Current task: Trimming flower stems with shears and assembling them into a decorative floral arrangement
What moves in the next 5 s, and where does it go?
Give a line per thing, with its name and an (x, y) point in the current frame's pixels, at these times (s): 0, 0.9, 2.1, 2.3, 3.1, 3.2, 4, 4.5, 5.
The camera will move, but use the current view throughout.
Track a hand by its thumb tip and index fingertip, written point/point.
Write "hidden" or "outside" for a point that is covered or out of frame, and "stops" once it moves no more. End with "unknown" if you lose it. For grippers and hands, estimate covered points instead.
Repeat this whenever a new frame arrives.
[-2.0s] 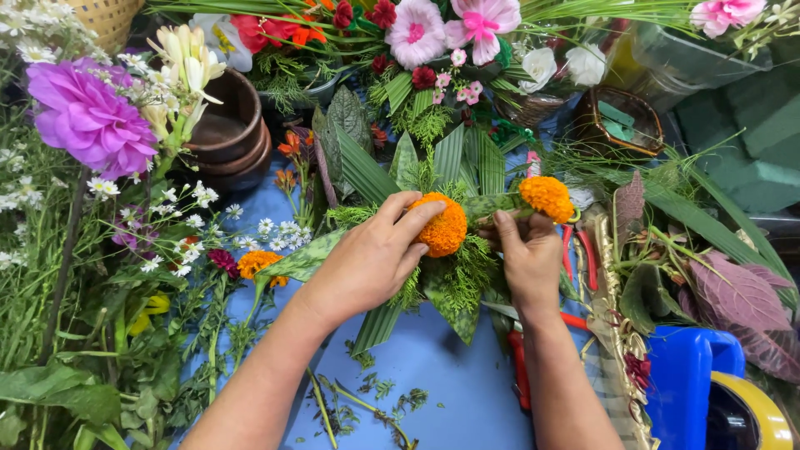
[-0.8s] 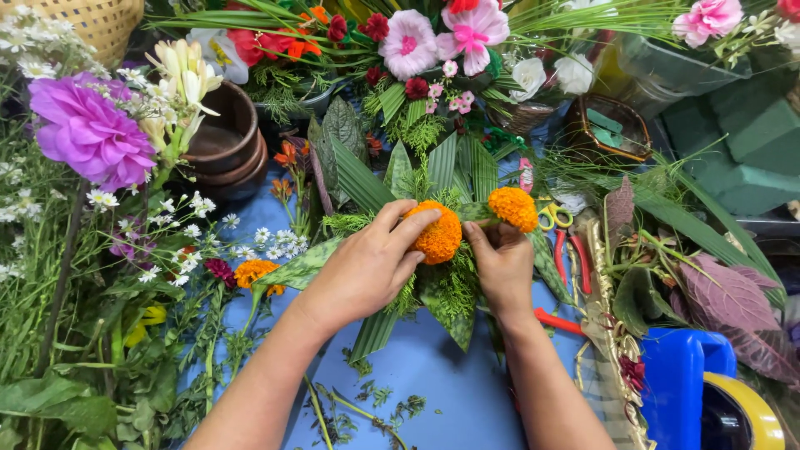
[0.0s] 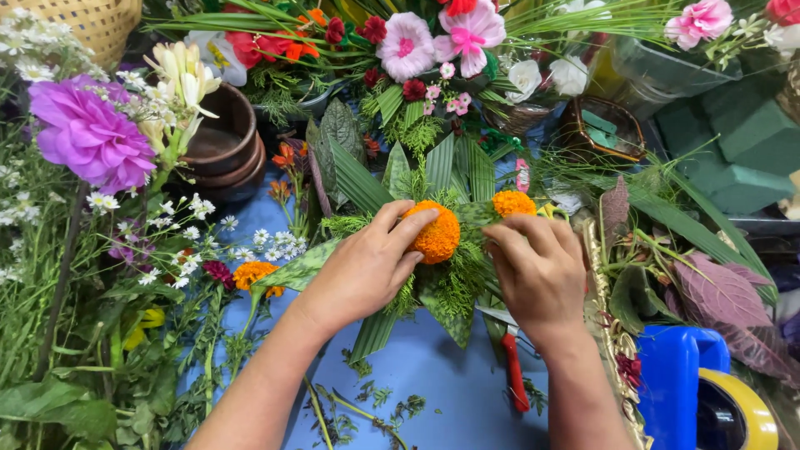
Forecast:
right hand: (490, 238)/(487, 232) (463, 229)/(469, 227) (465, 228)/(467, 233) (462, 226)/(462, 233) (498, 230)/(502, 180) (502, 235)/(505, 188) (476, 228)/(471, 216) (466, 225)/(463, 234) (479, 238)/(469, 241)

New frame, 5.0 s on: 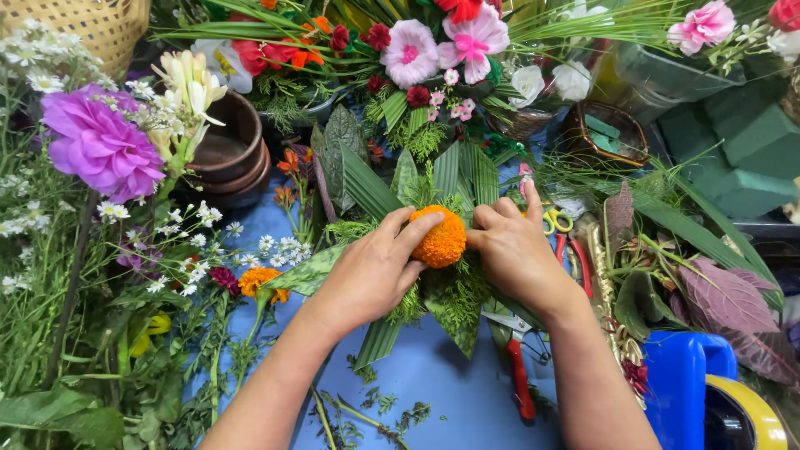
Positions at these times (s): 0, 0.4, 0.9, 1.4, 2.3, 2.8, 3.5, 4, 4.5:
long mottled green leaf: hidden hidden hidden (485, 207) (490, 209) (492, 208) (521, 197) (513, 200) (512, 209)
right hand: (482, 244)/(472, 247) (476, 241)/(475, 240) (482, 250)/(477, 251) (484, 251)/(481, 250) (546, 255)/(535, 255) (492, 213)/(509, 204) (499, 214)/(508, 205) (481, 216)/(490, 206) (491, 234)/(494, 229)

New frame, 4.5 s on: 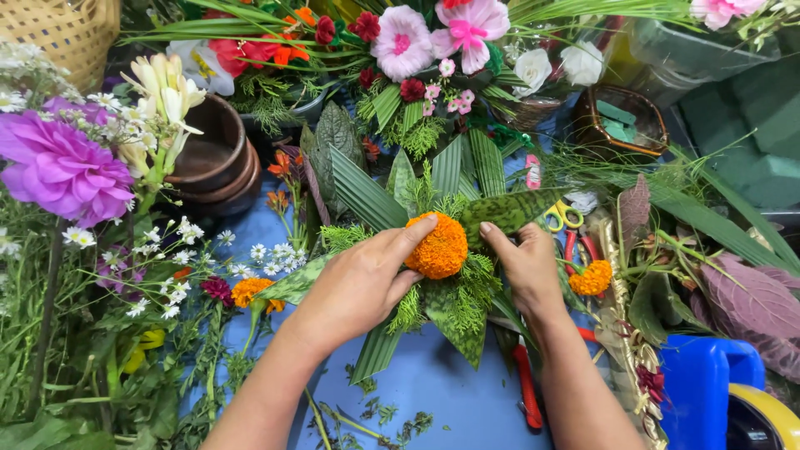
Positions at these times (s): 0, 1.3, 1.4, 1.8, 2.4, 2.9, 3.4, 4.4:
long mottled green leaf: (512, 209) (520, 211) (519, 210) (511, 214) (512, 222) (517, 226) (510, 222) (503, 224)
left hand: (411, 276)/(432, 212) (406, 277)/(431, 212) (405, 277)/(430, 212) (403, 276)/(426, 207) (377, 294)/(360, 297) (357, 312)/(339, 294) (377, 262)/(348, 242) (369, 256)/(363, 245)
right hand: (494, 231)/(497, 225) (503, 229)/(502, 222) (501, 230)/(501, 223) (486, 228)/(487, 220) (488, 228)/(490, 236) (491, 233)/(494, 244) (489, 233)/(490, 232) (485, 237)/(487, 233)

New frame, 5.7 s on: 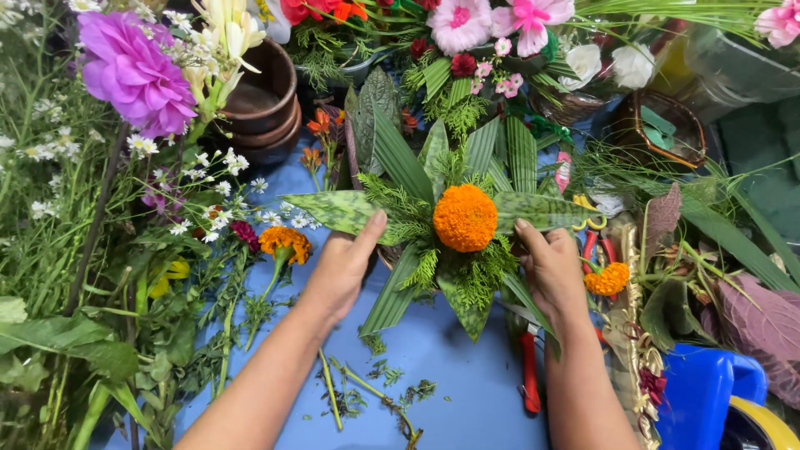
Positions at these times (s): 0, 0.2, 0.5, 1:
left hand: (367, 213)/(380, 251) (363, 213)/(378, 204) (368, 194)/(363, 176) (383, 211)/(377, 190)
right hand: (517, 228)/(516, 231) (517, 230)/(516, 232) (521, 238)/(518, 240) (520, 245)/(514, 249)

